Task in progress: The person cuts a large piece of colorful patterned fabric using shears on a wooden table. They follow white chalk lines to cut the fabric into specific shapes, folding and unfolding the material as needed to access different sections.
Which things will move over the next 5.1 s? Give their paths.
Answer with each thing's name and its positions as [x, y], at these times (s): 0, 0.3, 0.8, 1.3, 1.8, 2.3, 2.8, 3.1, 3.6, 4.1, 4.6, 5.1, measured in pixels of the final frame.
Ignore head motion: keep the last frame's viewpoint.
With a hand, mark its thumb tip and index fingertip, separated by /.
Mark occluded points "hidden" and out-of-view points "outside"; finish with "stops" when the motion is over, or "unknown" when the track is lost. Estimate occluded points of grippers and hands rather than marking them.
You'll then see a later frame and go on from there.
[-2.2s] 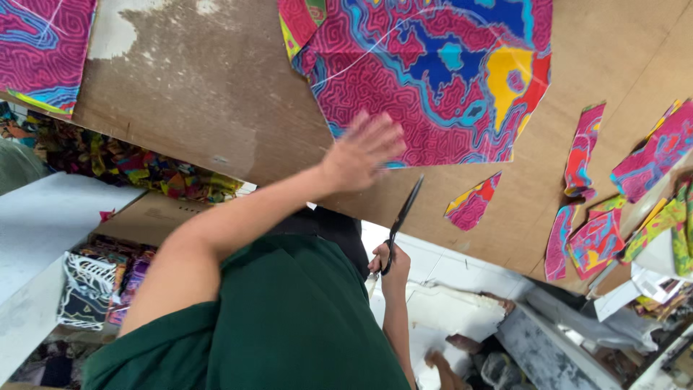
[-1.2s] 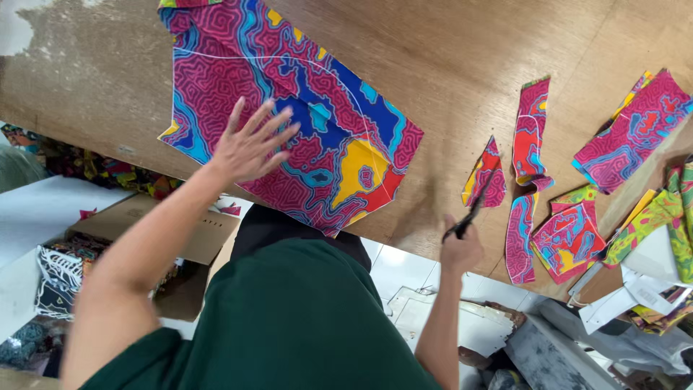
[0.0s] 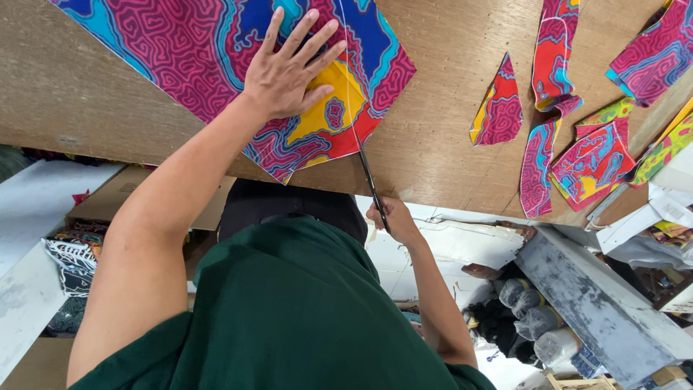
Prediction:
black tailor's shears: [370, 182] [369, 181] [359, 164] [351, 145] [351, 118] [355, 86] [359, 54] [361, 34] [360, 15] outside outside outside
left hand: [331, 89]/[340, 42] [332, 89]/[339, 42] [329, 85]/[336, 37] [326, 80]/[336, 32] [307, 25]/outside outside outside outside outside outside outside outside
right hand: [367, 212]/[371, 214] [363, 212]/[373, 220] [351, 190]/[358, 199] [339, 173]/[347, 186] [341, 145]/[345, 161] [348, 111]/[348, 128] [353, 87]/[367, 103] [360, 69]/[372, 81] [366, 54]/[387, 62] [366, 29]/[386, 36] outside outside

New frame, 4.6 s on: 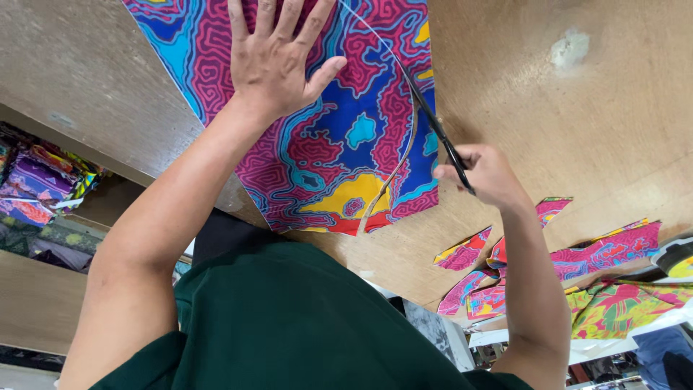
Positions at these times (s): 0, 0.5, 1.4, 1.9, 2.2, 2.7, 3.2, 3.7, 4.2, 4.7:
black tailor's shears: [437, 132] [427, 105] [405, 80] [384, 69] [377, 72] [353, 48] [336, 30] [342, 25] [456, 223] [444, 283]
curved patterned fabric offcut: [414, 54] [414, 54] [414, 54] [414, 54] [414, 54] [414, 54] [414, 54] [414, 54] [390, 45] [409, 141]
left hand: [338, 62]/outside [331, 68]/outside [277, 15]/outside [278, 13]/outside [277, 17]/outside [275, 17]/outside [275, 13]/outside [282, 12]/outside outside [387, 187]/[415, 196]
right hand: [434, 172]/[451, 180] [428, 150]/[449, 156] [407, 125]/[434, 129] [387, 118]/[420, 123] [376, 122]/[393, 125] [353, 108]/[379, 119] [331, 84]/[355, 99] [338, 90]/[356, 104] [427, 235]/[420, 241] [413, 288]/[405, 291]

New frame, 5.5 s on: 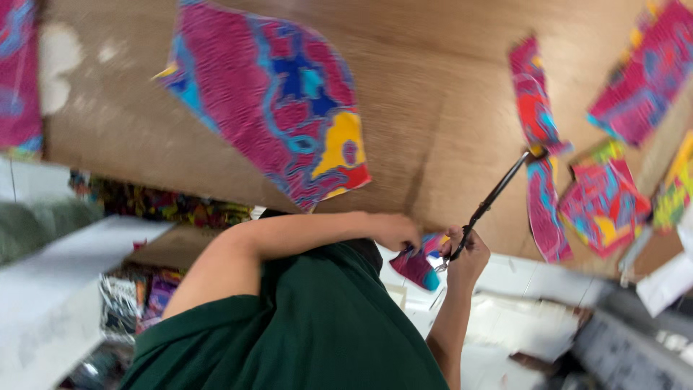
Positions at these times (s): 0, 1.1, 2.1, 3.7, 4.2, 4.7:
black tailor's shears: [486, 204] [369, 190] [407, 206] [486, 207] [456, 201] [427, 196]
patterned sleeve-shaped fabric piece: [271, 103] [271, 103] [343, 88] [356, 94] [384, 43] [394, 57]
left hand: [403, 249]/[413, 257] [271, 155]/[266, 130] [351, 172]/[346, 161] [407, 159]/[432, 140] [423, 73]/[428, 61] [402, 101]/[401, 98]
right hand: [454, 225]/[450, 235] [354, 224]/[355, 226] [408, 232]/[420, 237] [463, 231]/[464, 235] [438, 226]/[442, 230] [417, 217]/[419, 226]

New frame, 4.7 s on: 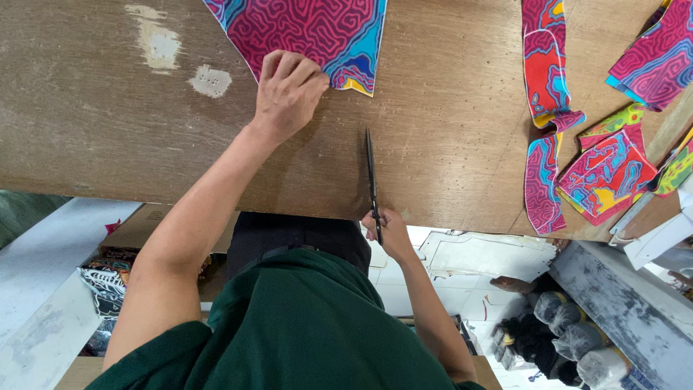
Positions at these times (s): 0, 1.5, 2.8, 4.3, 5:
black tailor's shears: [372, 190] [395, 179] [443, 97] [389, 64] [389, 64]
patterned sleeve-shaped fabric piece: [303, 27] [311, 38] [329, 26] outside outside
left hand: [324, 84]/[322, 82] [316, 136]/[316, 118] [328, 22]/[329, 16] [253, 5]/[255, 0] outside/[227, 4]
right hand: [361, 217]/[366, 224] [374, 205]/[377, 211] [417, 140]/[441, 134] outside outside

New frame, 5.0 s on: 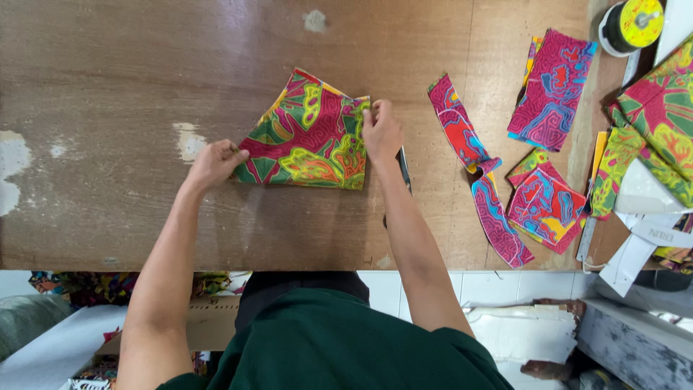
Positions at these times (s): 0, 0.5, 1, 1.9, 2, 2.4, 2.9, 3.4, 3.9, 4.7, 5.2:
patterned sleeve-shaped fabric piece: [309, 139] [303, 135] [297, 142] [261, 183] [266, 197] [394, 263] outside outside outside outside outside
left hand: [246, 153]/[240, 159] [242, 148]/[236, 154] [258, 196]/[264, 201] [208, 142]/[219, 133] [221, 134]/[230, 119] [380, 233]/[393, 215] [523, 234]/[539, 228] [551, 217]/[555, 212] [608, 186]/[621, 181] [591, 145]/[607, 140] outside/[681, 317]
right hand: [363, 112]/[368, 113] [316, 94]/[321, 67] [328, 180]/[330, 169] [293, 219]/[296, 206] [298, 235]/[298, 223] [419, 296]/[474, 268] [666, 308]/[673, 297] outside outside [689, 233]/[692, 225] [579, 208]/[583, 205]

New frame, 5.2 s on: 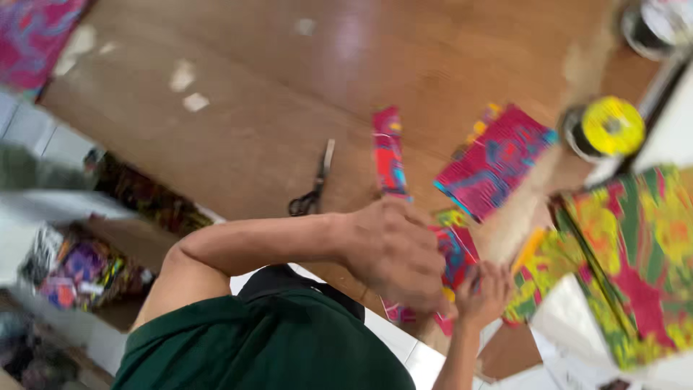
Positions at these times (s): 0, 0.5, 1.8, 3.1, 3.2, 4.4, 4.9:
large chalk-marked patterned fabric panel: [38, 38] [38, 38] [38, 38] [38, 38] [38, 38] outside [176, 13]
left hand: [436, 300]/[414, 279] outside/[24, 380] [20, 170]/[33, 168] [2, 143]/[9, 143] [14, 132]/[18, 129] [74, 76]/[77, 69] [26, 12]/[27, 9]
right hand: [475, 265]/[479, 262] [290, 219]/[295, 197] [167, 110]/[173, 94] [180, 108]/[186, 92] [185, 112]/[190, 96] [158, 89]/[164, 89] [272, 47]/[283, 40]

